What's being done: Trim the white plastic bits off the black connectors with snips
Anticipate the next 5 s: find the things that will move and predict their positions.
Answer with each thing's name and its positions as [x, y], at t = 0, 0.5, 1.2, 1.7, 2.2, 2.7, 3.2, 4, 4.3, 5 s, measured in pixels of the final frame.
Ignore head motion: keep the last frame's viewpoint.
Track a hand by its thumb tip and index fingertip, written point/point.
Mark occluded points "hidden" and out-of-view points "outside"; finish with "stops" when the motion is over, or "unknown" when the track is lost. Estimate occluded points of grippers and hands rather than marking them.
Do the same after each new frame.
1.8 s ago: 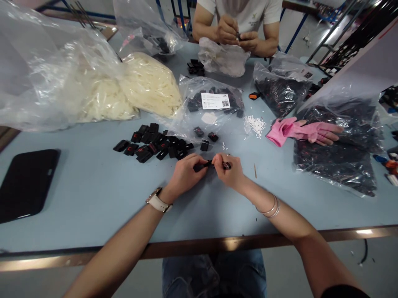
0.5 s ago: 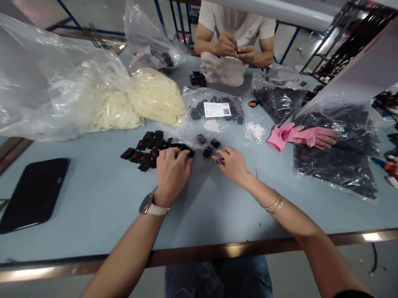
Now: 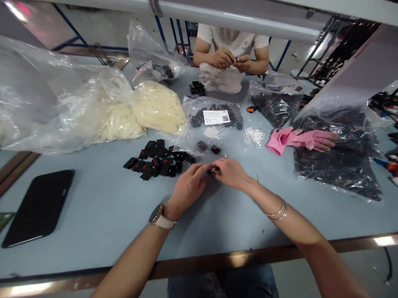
small metal snips: [216, 170] [237, 155] [228, 161] [226, 165] [222, 168] [221, 169] [218, 175] [219, 180] [219, 182] [223, 171]
black connector: [210, 171] [209, 179] [213, 179] [211, 177] [208, 178] stops
left hand: [205, 174]/[209, 167] [209, 179]/[212, 177] [211, 180]/[213, 179] [211, 178]/[212, 176] stops
right hand: [215, 171]/[211, 170] [235, 156]/[233, 157] [227, 162]/[226, 164] [218, 167]/[217, 171] [214, 172]/[211, 175] [213, 172]/[211, 175] [215, 174]/[210, 176] [218, 177]/[214, 178] [216, 180]/[213, 181] [215, 174]/[212, 176]

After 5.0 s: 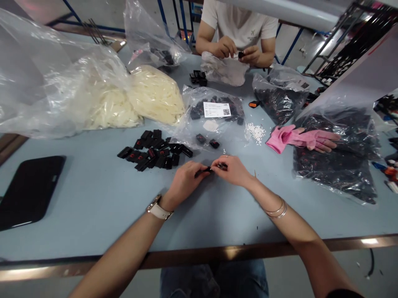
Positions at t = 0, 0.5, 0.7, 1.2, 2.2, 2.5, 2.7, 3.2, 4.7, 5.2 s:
small metal snips: [221, 166] [216, 170] [215, 168] [216, 174] [222, 168] [220, 168] [220, 168] [216, 169] [222, 166] [223, 166]
right hand: [212, 169]/[209, 170] [214, 170]/[210, 171] [214, 168]/[210, 168] [214, 171]/[208, 171] [223, 157]/[215, 169] [219, 159]/[214, 170] [217, 159]/[213, 170] [209, 163]/[211, 173] [215, 158]/[216, 167] [216, 157]/[218, 167]

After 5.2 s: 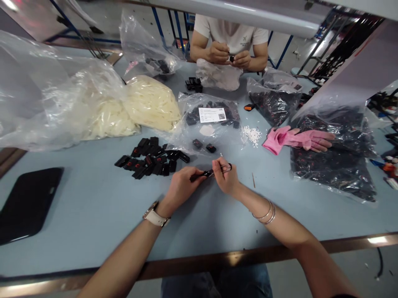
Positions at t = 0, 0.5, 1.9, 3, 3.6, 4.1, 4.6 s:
small metal snips: [220, 170] [216, 170] [215, 173] [226, 155] [217, 166] [214, 170] [208, 176]
black connector: [211, 148] [211, 148] [209, 175] [201, 173] [201, 173] [200, 175] [198, 176]
left hand: [204, 176]/[202, 175] [203, 176]/[201, 176] [206, 178]/[210, 172] [202, 174]/[203, 173] [202, 173]/[203, 172] [203, 174]/[203, 173] [200, 176]/[202, 176]
right hand: [213, 161]/[215, 171] [210, 163]/[214, 172] [207, 179]/[217, 181] [224, 155]/[222, 155] [211, 167]/[207, 168] [210, 173]/[205, 169] [208, 175]/[204, 173]

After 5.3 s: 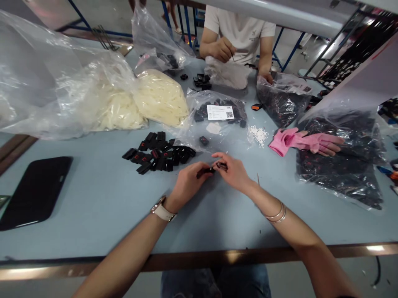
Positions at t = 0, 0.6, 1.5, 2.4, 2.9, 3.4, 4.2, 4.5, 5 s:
small metal snips: [221, 166] [222, 163] [215, 179] [228, 168] [226, 169] [222, 169] [224, 168] [228, 168] [235, 163]
black connector: [206, 171] [208, 172] [203, 172] [209, 171] [209, 172] [207, 172] [208, 171] [210, 171] [198, 161]
left hand: [209, 172]/[209, 170] [209, 173]/[211, 173] [209, 173]/[201, 170] [209, 174]/[203, 170] [210, 174]/[203, 171] [210, 174]/[202, 172] [210, 173]/[202, 171] [209, 173]/[203, 171] [201, 168]/[198, 167]
right hand: [216, 167]/[209, 160] [214, 166]/[212, 156] [216, 174]/[207, 172] [225, 159]/[218, 170] [221, 161]/[215, 170] [217, 161]/[214, 171] [218, 160]/[215, 170] [223, 158]/[218, 169] [237, 149]/[231, 166]

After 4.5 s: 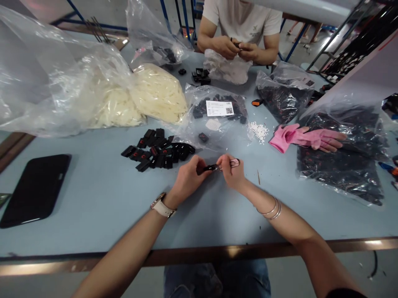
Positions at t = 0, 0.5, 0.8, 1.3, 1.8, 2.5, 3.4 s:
small metal snips: [228, 165] [235, 160] [237, 153] [233, 149] [225, 155] [220, 163] [222, 157]
black connector: [210, 168] [198, 158] [190, 152] hidden hidden hidden hidden
clear plastic bag with white label: [213, 116] [213, 116] [213, 116] [213, 116] [213, 116] [214, 124] [223, 93]
heap of black connectors: [220, 108] [220, 108] [220, 108] [220, 108] [220, 108] [222, 112] [226, 130]
left hand: [209, 170]/[203, 168] [200, 165]/[198, 164] [190, 156]/[191, 150] [192, 156]/[191, 151] [192, 104]/[188, 93] [214, 98]/[209, 95] [226, 45]/[218, 54]
right hand: [223, 155]/[218, 166] [237, 145]/[231, 163] [234, 146]/[229, 158] [235, 150]/[230, 142] [228, 155]/[221, 149] [222, 160]/[218, 157] [224, 156]/[220, 152]

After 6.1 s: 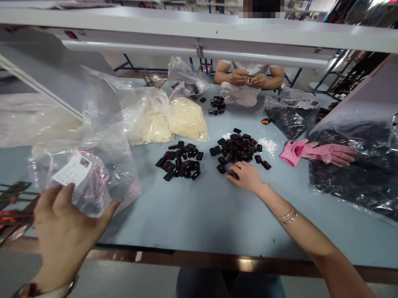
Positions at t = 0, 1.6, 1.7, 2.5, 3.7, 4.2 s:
small metal snips: [233, 174] [239, 169] stops
handful of black connectors: [176, 165] [151, 169] [151, 172] [150, 175] stops
handful of black connectors: [189, 169] hidden hidden [188, 178] [199, 160] [202, 163]
right hand: [228, 176]/[231, 171] [132, 173]/[134, 159] [136, 169]/[135, 156] [178, 188]/[179, 176] [198, 150]/[193, 153] [204, 153]/[195, 153]

